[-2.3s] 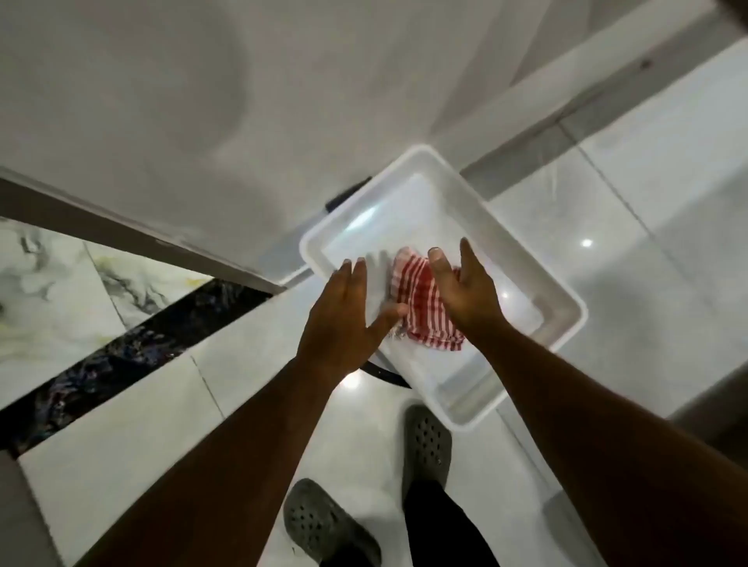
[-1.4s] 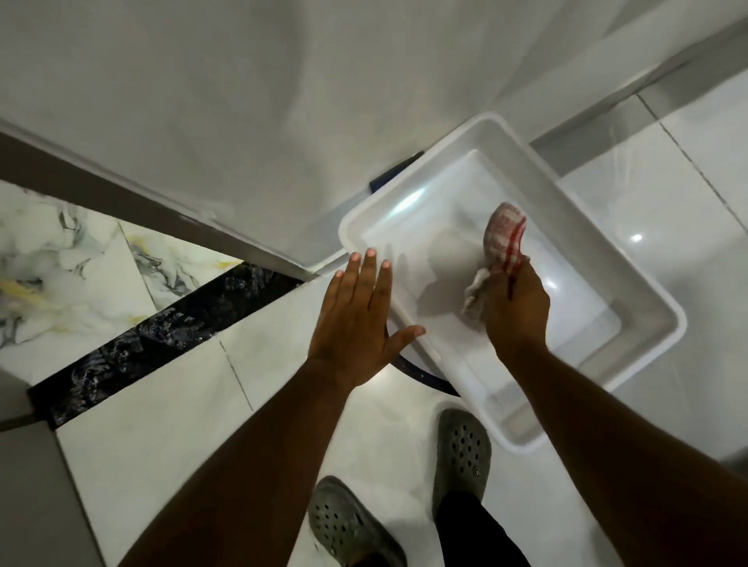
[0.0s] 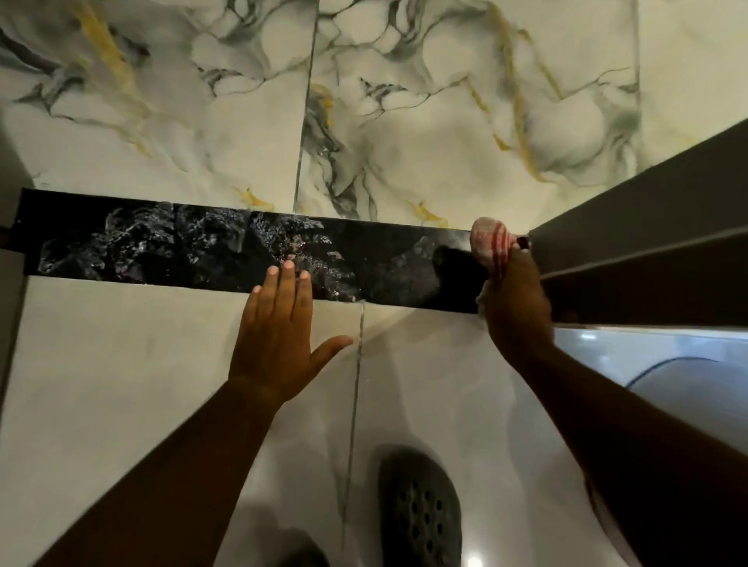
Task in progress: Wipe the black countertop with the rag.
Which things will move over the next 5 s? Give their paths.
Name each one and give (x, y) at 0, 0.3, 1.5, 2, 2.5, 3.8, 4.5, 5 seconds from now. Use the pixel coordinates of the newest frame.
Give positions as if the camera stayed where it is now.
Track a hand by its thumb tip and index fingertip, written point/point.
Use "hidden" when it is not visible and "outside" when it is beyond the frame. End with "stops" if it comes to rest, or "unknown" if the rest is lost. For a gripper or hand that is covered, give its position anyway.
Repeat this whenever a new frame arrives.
red and white checked rag: (493, 257) (495, 261) (482, 250) (434, 247) (402, 249) (316, 263) (285, 256) (248, 240)
left hand: (350, 333)/(301, 275) (344, 323)/(282, 284) (335, 343)/(275, 282) (250, 331)/(168, 321) (230, 338)/(150, 310) (224, 342)/(147, 311) (201, 327)/(118, 313) (196, 322)/(100, 308)
right hand: (495, 279)/(496, 261) (463, 267)/(498, 247) (455, 247)/(496, 236) (424, 247)/(462, 233) (396, 249)/(433, 232) (303, 280)/(319, 244) (276, 283)/(279, 245) (243, 266)/(251, 227)

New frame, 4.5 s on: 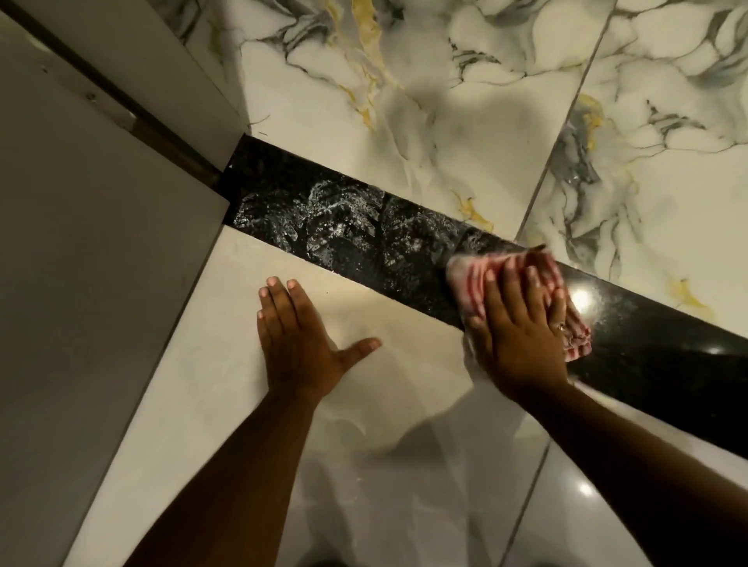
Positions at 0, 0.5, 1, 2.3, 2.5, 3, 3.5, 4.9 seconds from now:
red and white checked rag: (520, 298) (484, 267) (496, 261) (408, 266) (463, 230) (426, 234) (376, 230) (284, 161)
left hand: (378, 338)/(292, 288) (379, 333)/(277, 278) (375, 346)/(274, 274) (307, 362)/(231, 286) (307, 367)/(229, 284) (310, 369)/(228, 282) (306, 375)/(224, 277) (304, 346)/(240, 289)
right hand: (476, 318)/(490, 273) (445, 285)/(463, 242) (450, 253)/(487, 223) (389, 303)/(381, 262) (422, 232)/(455, 198) (397, 263)/(404, 224) (355, 267)/(351, 230) (245, 169)/(272, 134)

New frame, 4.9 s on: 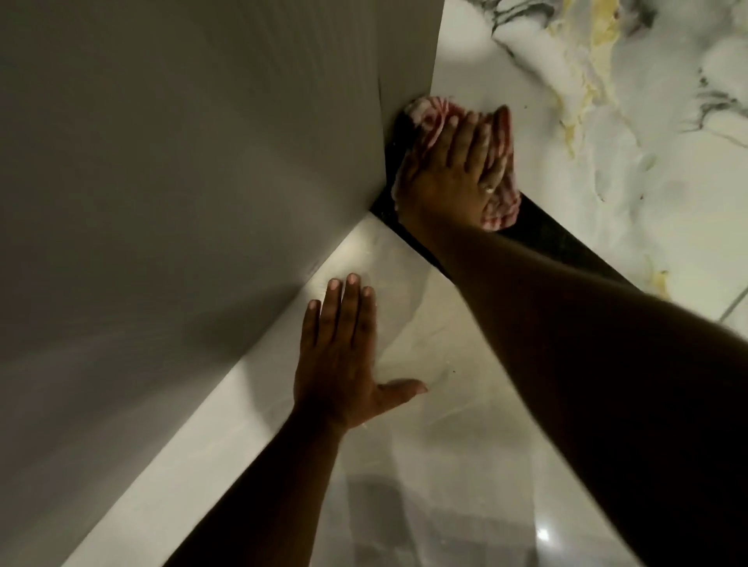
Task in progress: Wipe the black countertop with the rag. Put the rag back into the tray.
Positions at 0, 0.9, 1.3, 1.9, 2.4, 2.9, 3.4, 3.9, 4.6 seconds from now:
red and white checked rag: (459, 158) (557, 263) (564, 291) outside outside outside hidden hidden hidden
left hand: (424, 379)/(363, 288) (418, 375)/(362, 285) (420, 370)/(363, 289) (574, 449)/(502, 364) (647, 521)/(594, 396) (664, 517)/(589, 393) unknown
right hand: (414, 154)/(454, 122) (515, 283)/(539, 241) (520, 289)/(556, 250) outside outside outside unknown

